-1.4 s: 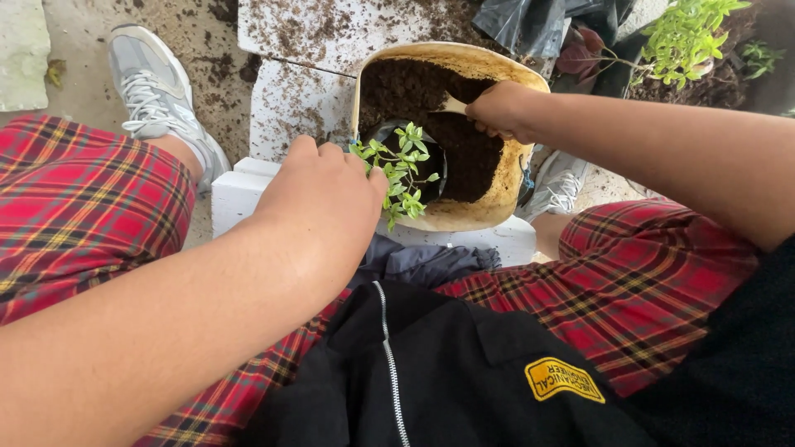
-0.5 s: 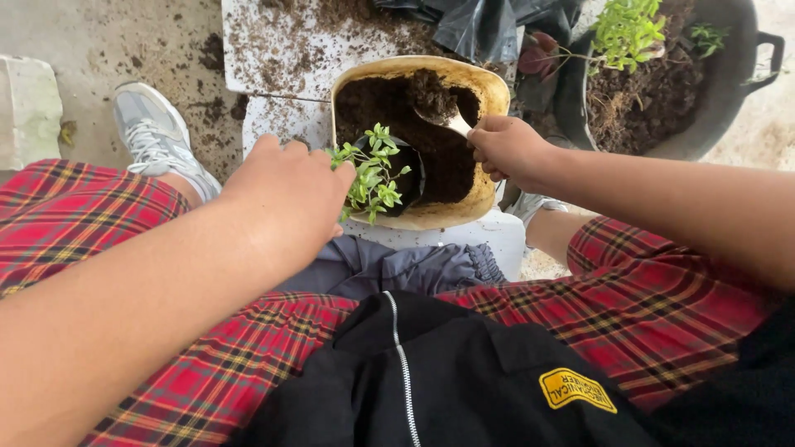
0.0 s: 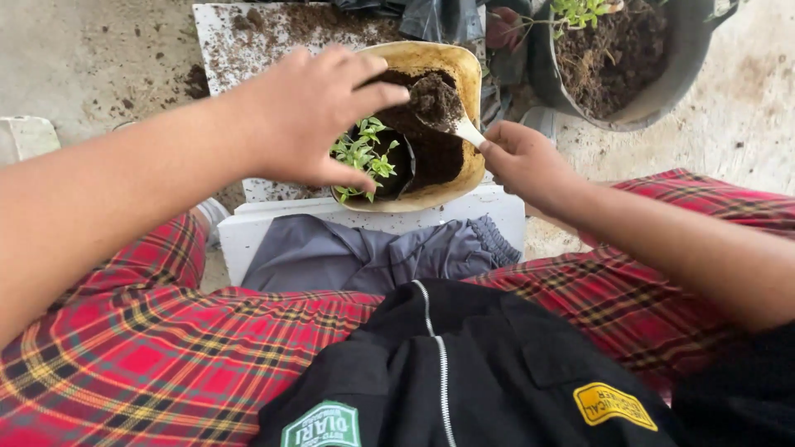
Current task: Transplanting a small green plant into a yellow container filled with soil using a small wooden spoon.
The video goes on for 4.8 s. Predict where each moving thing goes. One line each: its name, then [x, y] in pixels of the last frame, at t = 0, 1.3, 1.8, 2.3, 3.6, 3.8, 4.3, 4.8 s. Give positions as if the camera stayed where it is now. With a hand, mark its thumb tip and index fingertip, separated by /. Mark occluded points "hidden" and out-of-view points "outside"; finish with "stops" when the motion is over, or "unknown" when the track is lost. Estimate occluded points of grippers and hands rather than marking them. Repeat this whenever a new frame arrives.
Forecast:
small wooden spoon: [452, 117] [384, 216] [379, 218] [359, 231] [355, 217] [354, 218] [365, 224] [355, 218]
small green plant in black polybag: [370, 158] hidden [350, 169] [352, 167] [359, 159] stops
right hand: [483, 149]/[481, 160] [410, 233]/[392, 209] [406, 239]/[398, 226] [393, 251]/[381, 236] [379, 241]/[373, 225] [380, 241]/[380, 231] [390, 244]/[395, 237] [386, 239]/[386, 231]

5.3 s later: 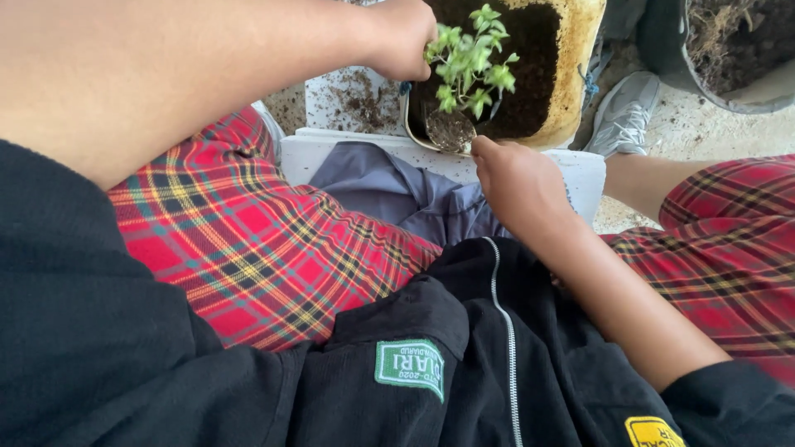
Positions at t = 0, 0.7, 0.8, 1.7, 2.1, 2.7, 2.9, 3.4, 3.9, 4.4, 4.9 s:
small wooden spoon: [457, 135] [451, 120] [452, 119] [476, 126] [509, 104] [530, 75] [516, 68] [478, 63] [477, 81] [495, 76] [495, 88]
small green plant in black polybag: [468, 70] [462, 68] [471, 62] [465, 66] [463, 83] [478, 78] [464, 104] [441, 113] [421, 98] [426, 86] [429, 87]
left hand: [416, 74]/[410, 68] [417, 71]/[410, 66] [416, 70]/[410, 70] [463, 16]/[454, 37] [442, 81]/[432, 67] [453, 56]/[463, 58] [457, 57]/[445, 45] [430, 50]/[432, 49] [427, 45]/[423, 41] [407, 55]/[411, 36] [410, 59]/[417, 36]
right hand: [480, 161]/[484, 155] [471, 152]/[468, 133] [466, 155]/[463, 135] [491, 153]/[496, 148] [513, 112]/[522, 99] [564, 87]/[543, 72] [544, 73]/[518, 70] [502, 94]/[484, 61] [495, 113]/[489, 79] [508, 113]/[500, 87] [511, 136]/[505, 115]

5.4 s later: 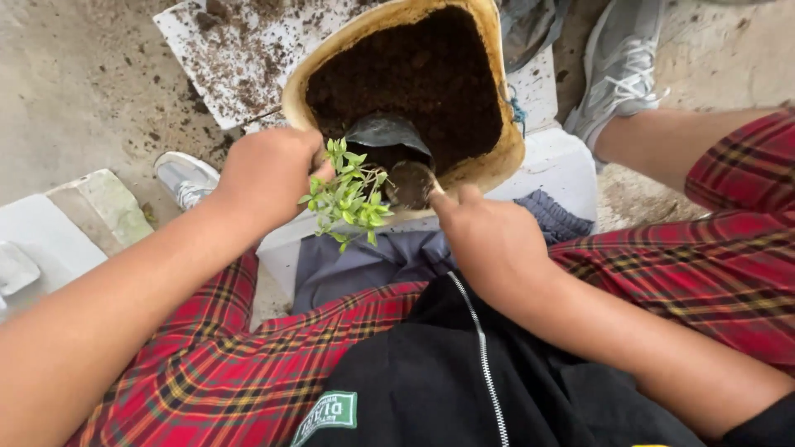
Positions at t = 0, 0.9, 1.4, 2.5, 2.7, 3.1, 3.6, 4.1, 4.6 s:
small wooden spoon: [419, 186] [424, 103] [404, 83] [337, 95] [372, 67] [416, 82] [428, 98] [405, 87] [399, 67]
small green plant in black polybag: [360, 184] [367, 169] [372, 178] [370, 175] [373, 174] [371, 173] [368, 174] [360, 173] [373, 170]
left hand: [328, 167]/[304, 168] [323, 181]/[307, 173] [322, 182]/[315, 180] [318, 176]/[317, 176] [319, 176]/[318, 178] [316, 180]/[314, 181] [314, 177]/[311, 180] [313, 176]/[307, 182] [318, 184]/[315, 182]
right hand: [458, 213]/[449, 206] [452, 128]/[460, 126] [425, 94]/[434, 91] [375, 104]/[383, 101] [412, 78]/[426, 85] [466, 98]/[477, 97] [441, 115]/[447, 107] [423, 98]/[423, 94] [419, 90]/[410, 64]

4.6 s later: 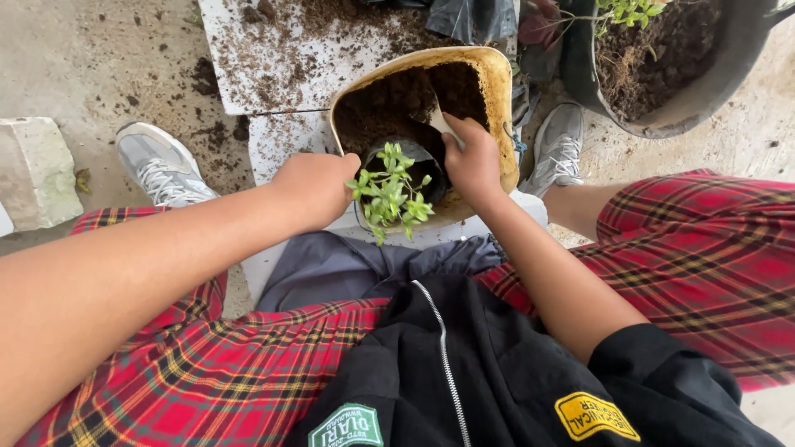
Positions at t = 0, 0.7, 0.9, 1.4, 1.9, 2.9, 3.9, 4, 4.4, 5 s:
small wooden spoon: [436, 117] [460, 117] [463, 121] [458, 132] [448, 150] [427, 173] [411, 204] [408, 200] stops
small green plant in black polybag: [395, 186] [383, 178] [381, 167] [378, 161] [373, 176] [393, 168] [382, 159] [397, 147] [403, 135] [372, 160]
left hand: [347, 183]/[341, 182] [333, 177]/[330, 180] [334, 171]/[330, 174] [366, 105]/[357, 124] [372, 200]/[387, 137] [398, 121]/[389, 148] [356, 162]/[344, 152] [365, 167]/[350, 150] [373, 145]/[358, 132] [352, 199]/[343, 201]
right hand: [446, 138]/[445, 117] [470, 143]/[474, 118] [472, 147]/[474, 121] [475, 163]/[476, 140] [467, 179]/[469, 159] [451, 192]/[430, 172] [437, 220]/[430, 209] [434, 220]/[428, 208] [431, 211]/[429, 201] [430, 209]/[426, 204]

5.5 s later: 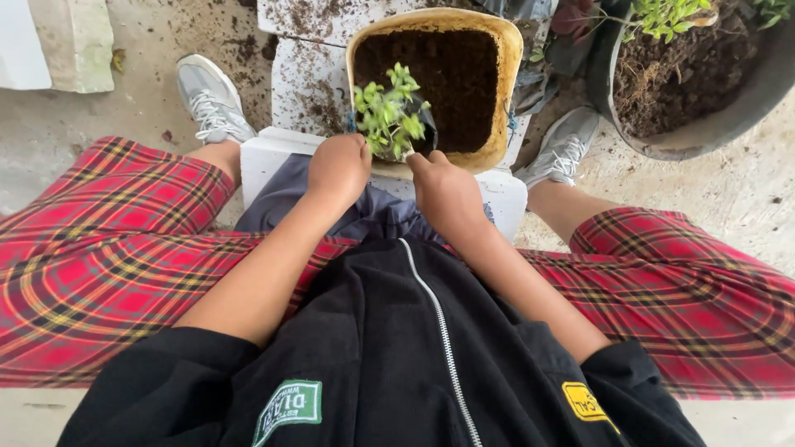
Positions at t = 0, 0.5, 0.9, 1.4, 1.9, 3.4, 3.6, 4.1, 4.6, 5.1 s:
small wooden spoon: [407, 153] [412, 163] [427, 157] [431, 131] [426, 123] [431, 141] [431, 141] [414, 162] [419, 160] [422, 166]
small green plant in black polybag: [393, 117] [401, 122] [392, 125] [389, 155] [397, 150] [381, 145] [379, 143] [383, 146] [391, 131] [385, 130]
left hand: [370, 142]/[359, 158] [367, 146]/[354, 172] [357, 127]/[347, 131] [380, 152]/[379, 169] [364, 133]/[382, 88] [373, 103]/[373, 104] [378, 103]/[377, 98] [375, 186]/[361, 177] [385, 174]/[384, 167] [387, 170]/[370, 172]
right hand: [421, 174]/[415, 170] [425, 175]/[424, 179] [440, 172]/[441, 170] [455, 152]/[451, 148] [447, 148]/[440, 130] [442, 174]/[433, 153] [445, 176]/[435, 160] [431, 177]/[433, 186] [431, 174]/[428, 176] [439, 174]/[434, 172]

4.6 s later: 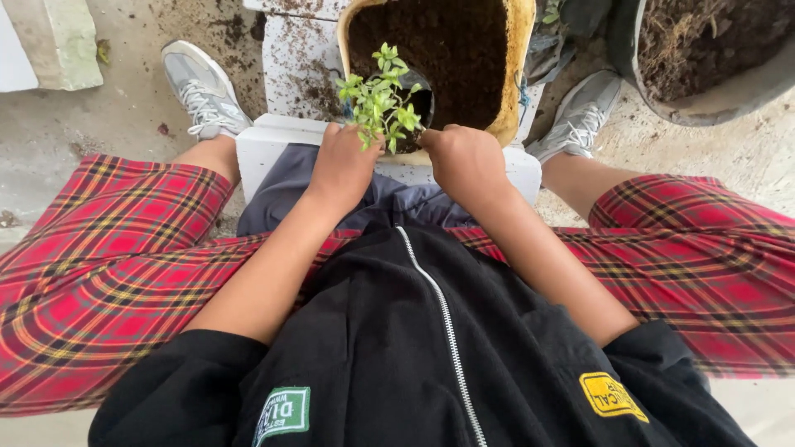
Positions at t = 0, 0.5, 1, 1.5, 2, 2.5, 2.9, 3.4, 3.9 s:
small wooden spoon: [417, 132] [421, 138] [439, 114] [415, 102] [412, 101] [407, 85] [487, 76] [463, 100] [461, 86]
small green plant in black polybag: [384, 102] [378, 102] [378, 106] [408, 141] [394, 143] [402, 131] [394, 136] stops
left hand: [382, 150]/[381, 143] [385, 147]/[367, 151] [342, 95]/[342, 69] [441, 199]/[418, 149] [356, 130]/[364, 107] [362, 104]/[344, 123] [299, 61]/[339, 53] [185, 137]/[247, 127] outside
right hand: [431, 145]/[428, 148] [440, 145]/[435, 143] [461, 130]/[469, 124] [446, 112]/[447, 112] [433, 106]/[427, 101] [435, 84]/[423, 76] [553, 78]/[538, 43] [489, 106]/[498, 97] [484, 117]/[488, 115]

